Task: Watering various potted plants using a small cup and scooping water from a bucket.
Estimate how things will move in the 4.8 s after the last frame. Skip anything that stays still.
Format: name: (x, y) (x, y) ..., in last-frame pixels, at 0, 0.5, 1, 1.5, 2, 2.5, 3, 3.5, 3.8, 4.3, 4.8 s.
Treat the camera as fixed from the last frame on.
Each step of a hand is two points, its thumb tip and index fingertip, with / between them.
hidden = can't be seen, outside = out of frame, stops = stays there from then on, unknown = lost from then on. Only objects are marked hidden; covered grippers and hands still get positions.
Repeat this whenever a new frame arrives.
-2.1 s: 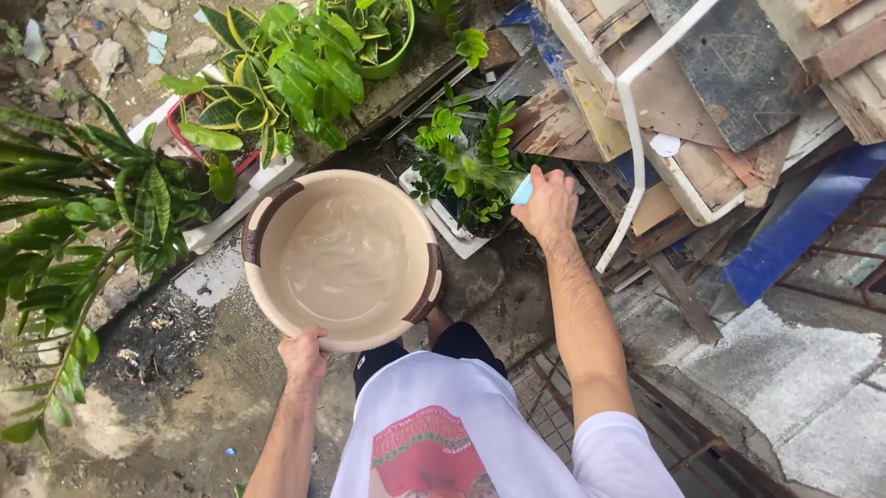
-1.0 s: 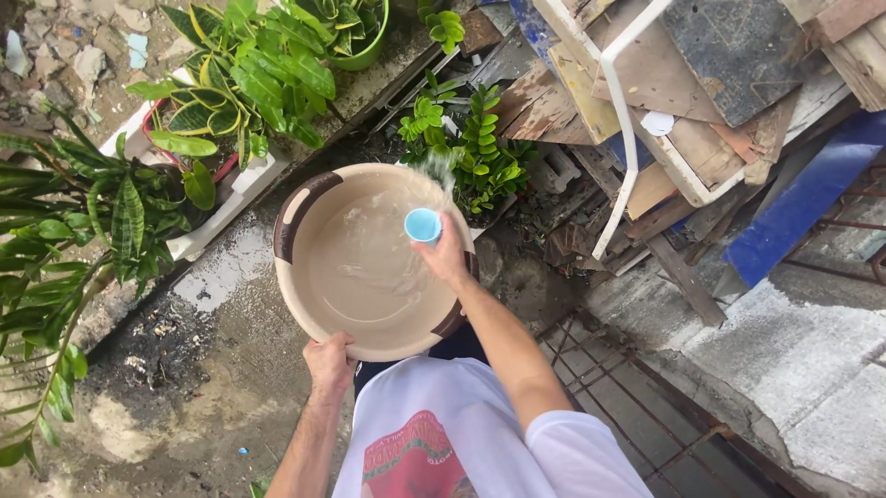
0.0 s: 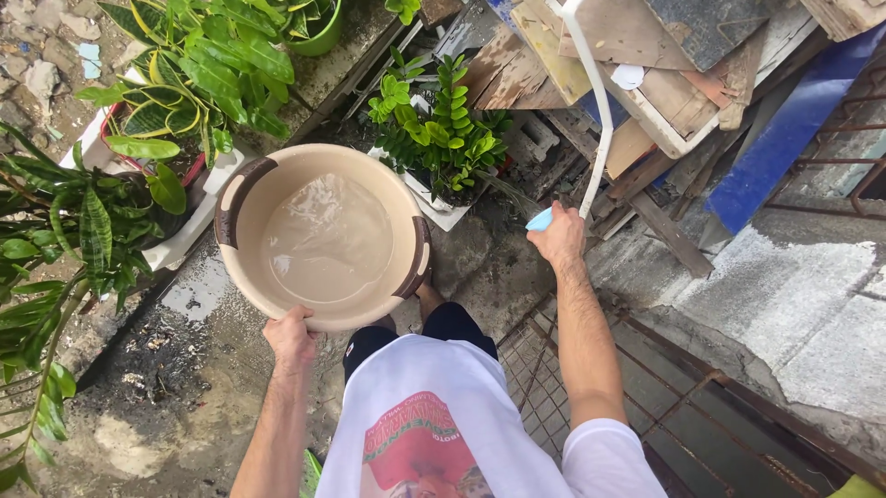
beige plastic basin with brown handles: (324, 238) (323, 249) (334, 269) (329, 254) (331, 253) (338, 259) (286, 234) (195, 102) (158, 52) (164, 53) (186, 46)
small light blue cup: (541, 220) (350, 276) (364, 221) (476, 186) (510, 192) (368, 293) (334, 171) outside outside outside (254, 109)
left hand: (308, 307)/(298, 303) (303, 323)/(296, 316) (323, 350)/(316, 344) (324, 324)/(314, 317) (323, 324)/(315, 319) (331, 337)/(325, 332) (282, 325)/(277, 317) (173, 215)/(170, 210) (136, 165)/(129, 161) (137, 158)/(132, 155) (166, 148)/(164, 148)
right hand: (531, 234)/(558, 200) (346, 279)/(354, 245) (359, 241)/(370, 205) (473, 208)/(482, 158) (509, 214)/(518, 164) (356, 280)/(359, 275) (330, 188)/(336, 147) outside outside outside (228, 85)/(263, 94)

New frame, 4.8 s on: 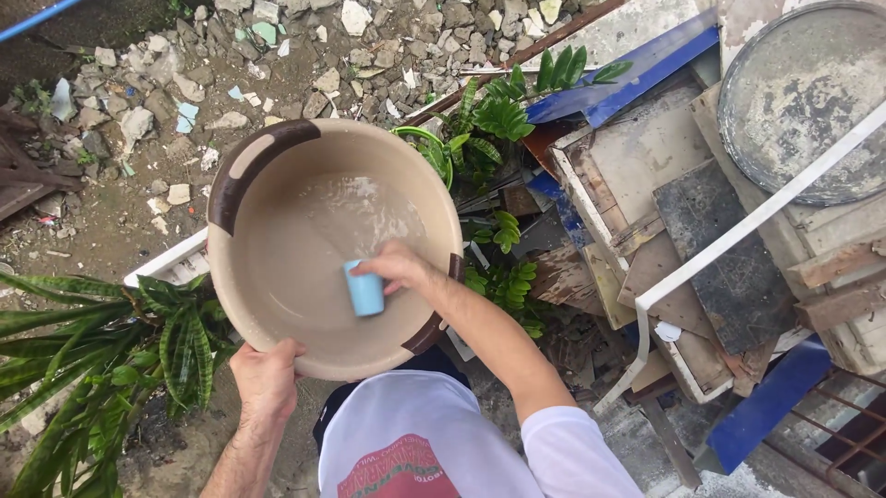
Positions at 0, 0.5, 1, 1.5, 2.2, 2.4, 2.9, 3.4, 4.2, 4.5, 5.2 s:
beige plastic basin with brown handles: (334, 249) (336, 237) (320, 232) (325, 234) (343, 236) (340, 230) (336, 228) (341, 236) (241, 291) (177, 302) (155, 313)
small light blue cup: (364, 288) (437, 184) (559, 147) (480, 179) (410, 189) (481, 179) (579, 196) (479, 206) (339, 187) (395, 156) (317, 228)
left hand: (297, 344)/(292, 334) (301, 327)/(293, 318) (283, 326)/(276, 317) (288, 328)/(282, 321) (310, 326)/(301, 319) (309, 320)/(299, 312) (303, 318)/(297, 310) (310, 327)/(301, 318) (223, 399)/(212, 389) (171, 417)/(158, 407) (149, 428)/(141, 416)
right hand: (353, 273)/(371, 268) (429, 198)/(448, 154) (543, 161)/(576, 117) (466, 191)/(492, 138) (398, 206)/(422, 164) (473, 194)/(494, 141) (558, 188)/(586, 174) (469, 222)/(468, 186) (339, 212)/(340, 155) (396, 184)/(395, 116) (312, 248)/(307, 184)

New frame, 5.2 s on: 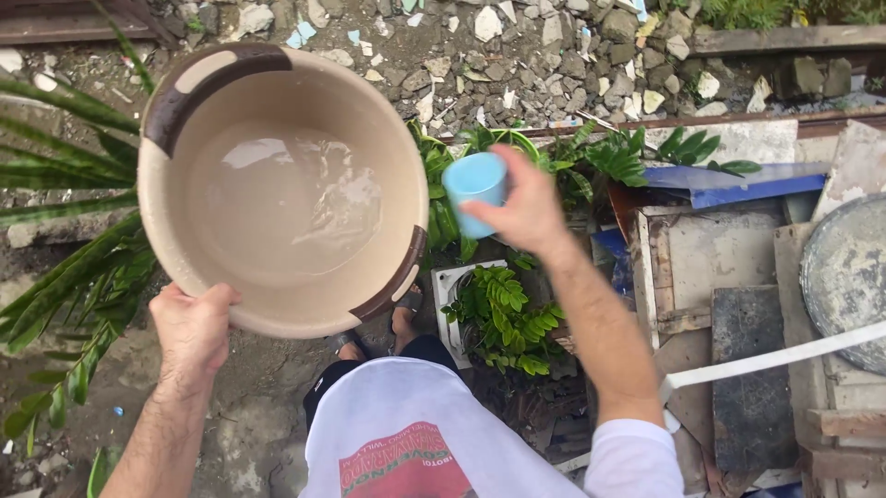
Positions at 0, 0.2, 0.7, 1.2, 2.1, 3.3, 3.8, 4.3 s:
beige plastic basin with brown handles: (284, 191) (279, 207) (125, 262) outside outside (8, 424) outside (236, 428)
small light blue cup: (476, 192) (327, 270) (239, 199) (243, 137) (178, 170) (172, 191) (253, 222) (248, 389)
left hand: (229, 291)/(223, 276) (228, 312)/(223, 296) (91, 400)/(81, 378) outside outside outside outside outside/(232, 490)
right hand: (466, 206)/(487, 151) (318, 250)/(330, 246) (228, 211)/(240, 148) (227, 158)/(214, 73) (152, 185)/(154, 86) (177, 210)/(138, 106) (261, 240)/(234, 184) (248, 411)/(229, 358)

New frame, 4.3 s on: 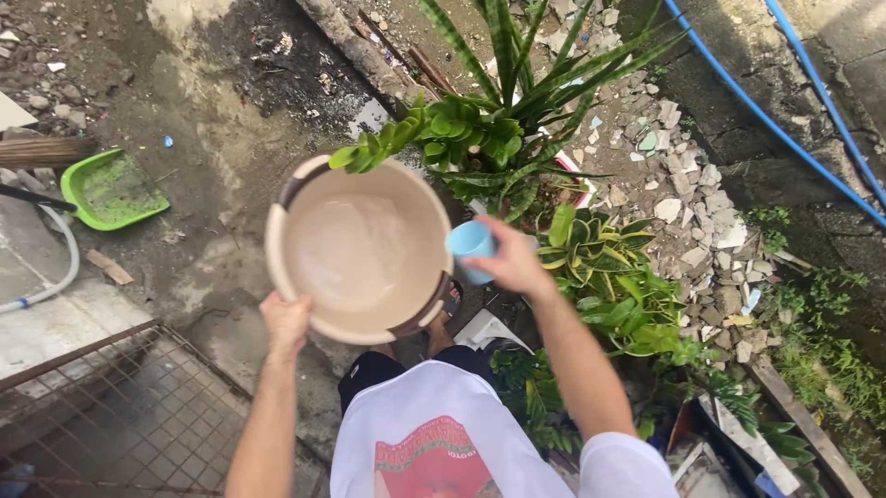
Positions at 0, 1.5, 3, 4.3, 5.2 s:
beige plastic basin with brown handles: (359, 249) (364, 215) (387, 239) (465, 280) (516, 297)
small light blue cup: (472, 250) (452, 259) (418, 196) (467, 284) (612, 370)
left hand: (308, 299)/(302, 286) (309, 267)/(302, 258) (337, 308)/(321, 283) (415, 321)/(409, 298) (473, 319)/(473, 295)
right hand: (463, 264)/(477, 216) (467, 243)/(450, 234) (406, 210)/(432, 184) (471, 275)/(471, 274) (628, 377)/(621, 369)

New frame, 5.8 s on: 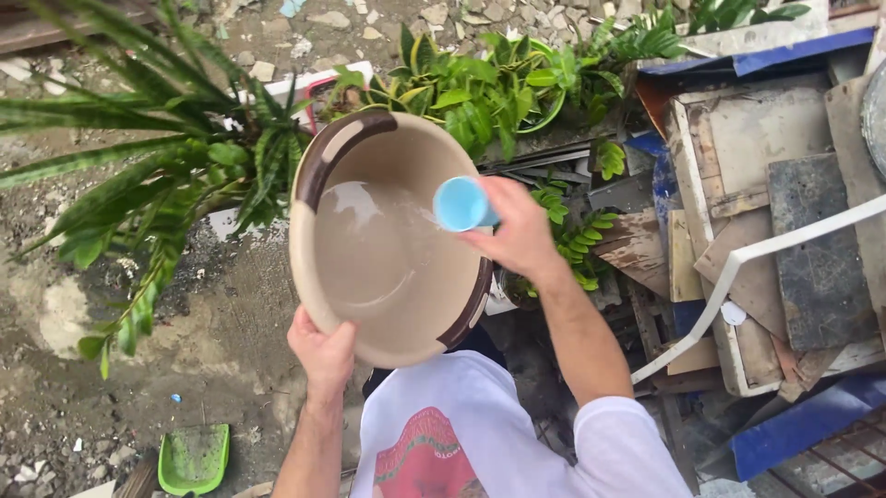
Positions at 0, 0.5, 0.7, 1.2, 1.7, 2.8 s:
beige plastic basin with brown handles: (390, 239) (299, 204) (309, 191) (329, 169) (332, 98) (368, 136)
small light blue cup: (465, 205) (424, 248) (407, 236) (407, 230) (523, 206) (572, 91)
left hand: (346, 318)/(332, 299) (277, 298)/(268, 286) (274, 298)/(262, 284) (289, 294)/(279, 288) (266, 195)/(249, 162) (322, 223)/(300, 204)
right hand: (459, 232)/(472, 183) (416, 266)/(433, 230) (396, 254)/(419, 220) (397, 244)/(420, 215) (512, 214)/(536, 187) (561, 105)/(591, 51)

